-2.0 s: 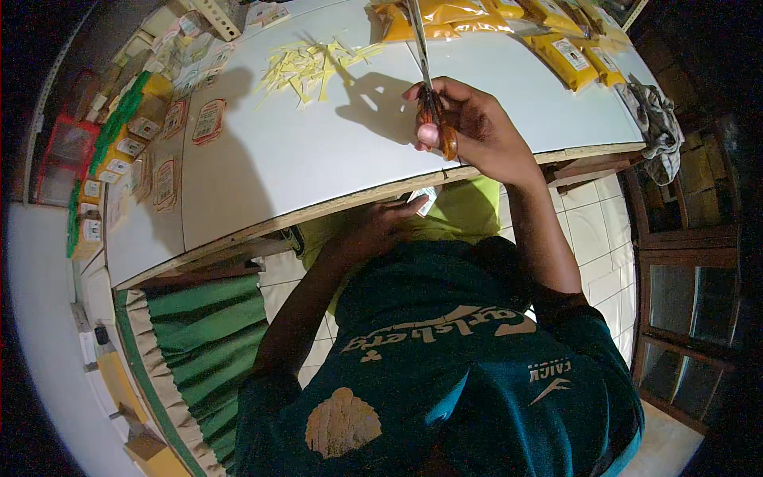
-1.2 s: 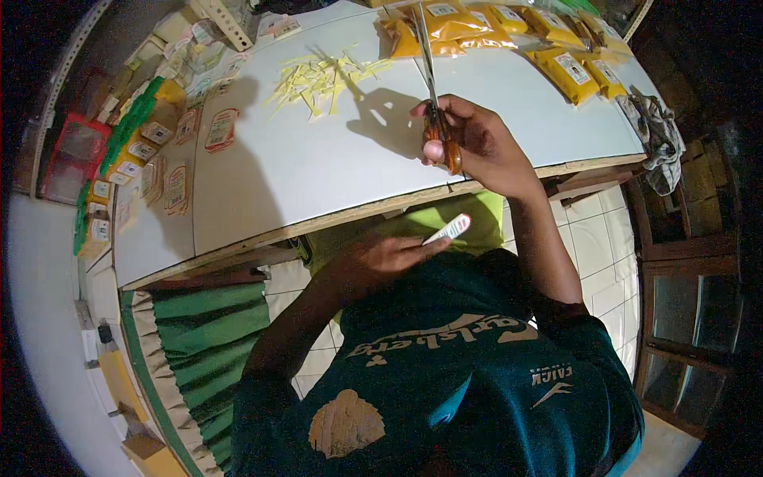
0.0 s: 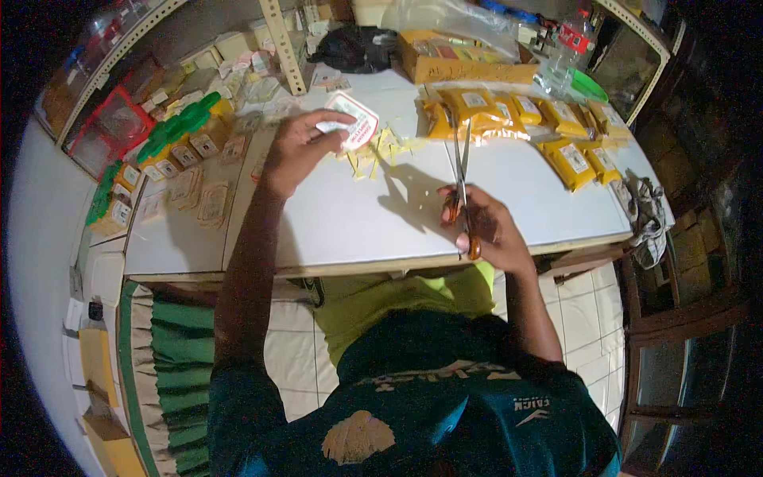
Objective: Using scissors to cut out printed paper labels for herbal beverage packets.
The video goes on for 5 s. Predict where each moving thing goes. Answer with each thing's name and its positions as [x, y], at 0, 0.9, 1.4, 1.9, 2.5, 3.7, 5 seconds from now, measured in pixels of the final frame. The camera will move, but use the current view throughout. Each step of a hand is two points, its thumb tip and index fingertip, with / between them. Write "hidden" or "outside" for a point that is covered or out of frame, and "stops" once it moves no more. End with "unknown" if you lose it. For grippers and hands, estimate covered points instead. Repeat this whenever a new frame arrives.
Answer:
orange-handled scissors: [461, 188] [450, 217] [433, 252] [429, 263] [429, 265] [434, 267] [436, 265]
red-bordered white paper label: [349, 122] [361, 184] [363, 198] [380, 214] [380, 216] [384, 218] [389, 223]
left hand: [342, 135]/[348, 127] [365, 215]/[364, 182] [367, 233]/[363, 197] [381, 249]/[384, 216] [381, 252]/[386, 218] [387, 263]/[383, 223] [387, 263]/[394, 227]
right hand: [450, 242]/[445, 195] [433, 270]/[432, 227] [426, 317]/[417, 262] [425, 342]/[412, 268] [425, 346]/[412, 274] stops

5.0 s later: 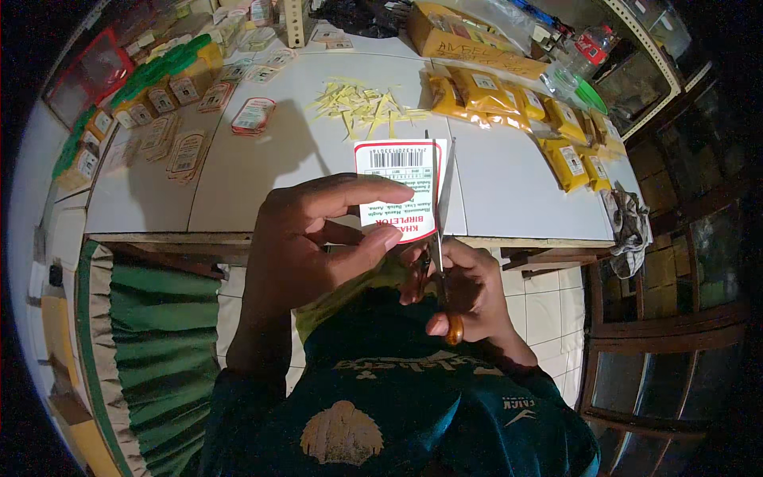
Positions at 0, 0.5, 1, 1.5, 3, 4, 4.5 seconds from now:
orange-handled scissors: [436, 244] [438, 246] [442, 246] [443, 246] [449, 235] [435, 167] [440, 208]
red-bordered white paper label: [398, 191] [399, 196] [403, 198] [404, 205] [410, 210] [373, 164] [371, 161]
left hand: [389, 236]/[404, 195] [389, 242]/[404, 200] [393, 245]/[409, 204] [394, 249]/[412, 210] [397, 253]/[415, 216] [365, 186]/[373, 166] [366, 175]/[366, 154]
right hand: [416, 331]/[412, 253] [421, 335]/[412, 254] [417, 335]/[410, 253] [432, 334]/[413, 252] [422, 319]/[419, 245] [449, 196]/[412, 191] [427, 271]/[420, 217]

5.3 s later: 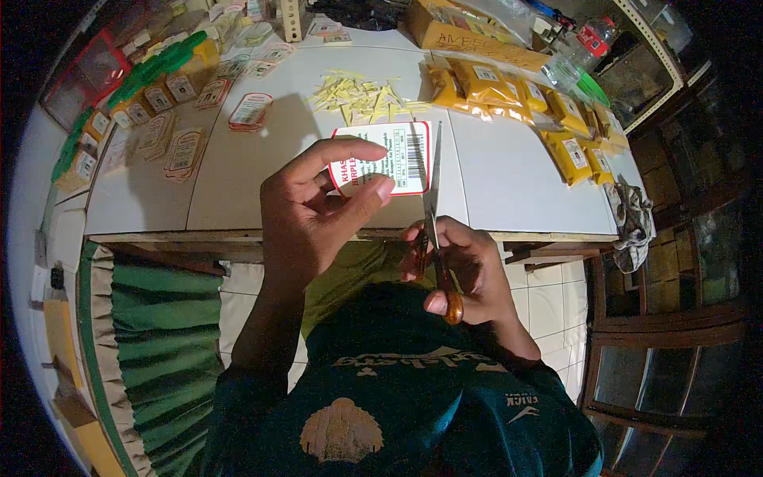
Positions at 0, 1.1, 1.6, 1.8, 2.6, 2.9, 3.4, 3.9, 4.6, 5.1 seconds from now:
orange-handled scissors: [430, 229] [434, 227] [437, 226] [436, 224] [442, 224] [441, 222] [423, 185] [392, 110] [392, 96] [401, 109]
red-bordered white paper label: [381, 160] [387, 168] [391, 173] [390, 172] [396, 183] [395, 184] [376, 160] [259, 108] [251, 109] [257, 119]
left hand: [384, 184]/[375, 154] [390, 193]/[385, 161] [390, 199]/[388, 169] [391, 198]/[387, 168] [395, 210]/[395, 179] [399, 214]/[395, 178] [375, 180]/[374, 155] [250, 116]/[233, 87] [254, 91]/[253, 75] [270, 108]/[264, 99]
right hand: [413, 305]/[410, 238] [411, 304]/[414, 240] [410, 306]/[414, 241] [407, 303]/[415, 238] [415, 303]/[415, 237] [421, 298]/[416, 236] [406, 243]/[406, 204] [385, 108]/[385, 131] [392, 118]/[392, 122] [398, 123]/[392, 121]

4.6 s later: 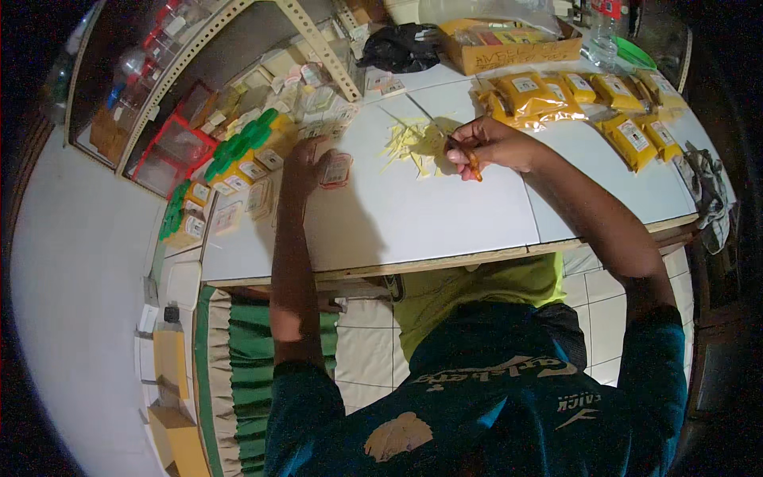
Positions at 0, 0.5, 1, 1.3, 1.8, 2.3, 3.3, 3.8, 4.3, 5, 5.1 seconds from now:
orange-handled scissors: [447, 137] [460, 145] [456, 142] [446, 145] [453, 151] [458, 147] [462, 143] [459, 143] [455, 146] [453, 144] [455, 139]
left hand: [334, 154]/[329, 141] [352, 166]/[346, 158] [356, 156]/[345, 143] [400, 87]/[401, 76] [422, 63]/[422, 60] [422, 60]/[422, 59] [435, 61]/[441, 51] [430, 66]/[425, 66] [431, 90]/[440, 82] [407, 138]/[422, 133] [405, 143]/[420, 139]
right hand: [452, 159]/[455, 160] [461, 159]/[456, 159] [449, 158]/[458, 151] [447, 176]/[440, 148] [459, 187]/[448, 149] [458, 182]/[450, 147] [463, 176]/[454, 145] [460, 178]/[452, 146] [459, 180]/[449, 143] [456, 176]/[448, 143] [456, 174]/[449, 142]

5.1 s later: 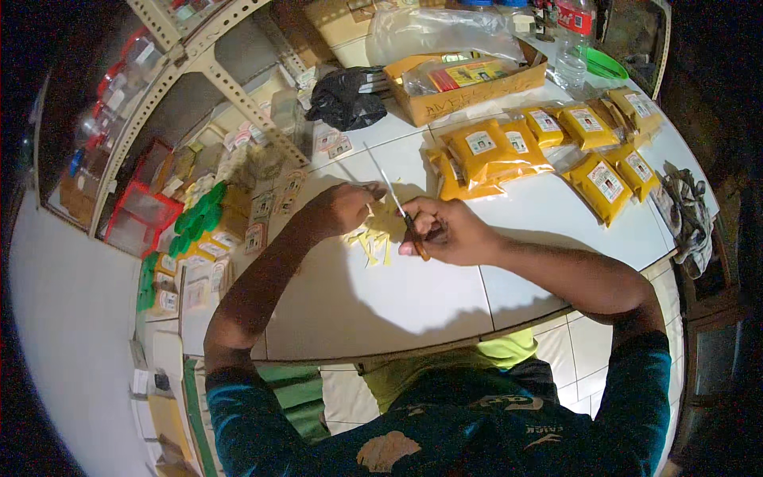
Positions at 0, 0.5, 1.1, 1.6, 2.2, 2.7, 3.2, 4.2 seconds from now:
orange-handled scissors: [403, 213] [409, 194] [393, 197] [391, 207] stops
red-bordered white paper label: [246, 296] [246, 296] [246, 296] [242, 294] [280, 216] [311, 196] [321, 205] [326, 209]
left hand: [356, 210]/[371, 201] [358, 189]/[359, 182] [249, 286]/[245, 276] [244, 293]/[235, 285] [266, 206]/[265, 198] [303, 190]/[308, 184] [309, 195]/[316, 190] [314, 196]/[321, 190]
right hand: [407, 252]/[396, 218] [408, 226]/[408, 194] [413, 224]/[421, 200] [421, 226]/[427, 217] [415, 229]/[425, 219] [425, 245]/[414, 205] [426, 242]/[397, 208] [419, 234]/[393, 198]

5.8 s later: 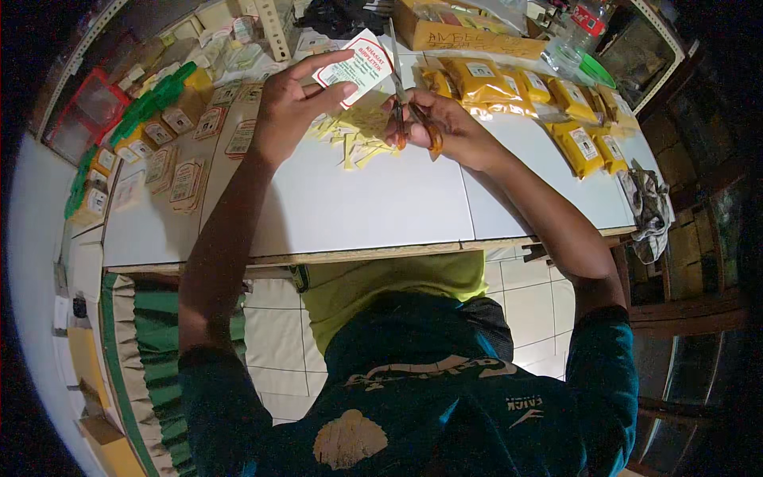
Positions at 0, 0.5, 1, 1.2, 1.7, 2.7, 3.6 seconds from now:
orange-handled scissors: [399, 93] [403, 93] [443, 237] [454, 257] [451, 266] stops
red-bordered white paper label: [355, 69] [356, 68] [376, 203] [393, 229] [395, 236] hidden [385, 243]
left hand: [349, 88]/[351, 57] [353, 87]/[353, 57] [360, 240]/[366, 201] [372, 272]/[382, 230] [377, 278]/[385, 236] unknown
right hand: [410, 135]/[387, 112] [408, 136]/[390, 110] [450, 339]/[415, 248] [455, 364]/[423, 264] [449, 375]/[420, 271] [440, 363]/[423, 271] [442, 362]/[424, 280]

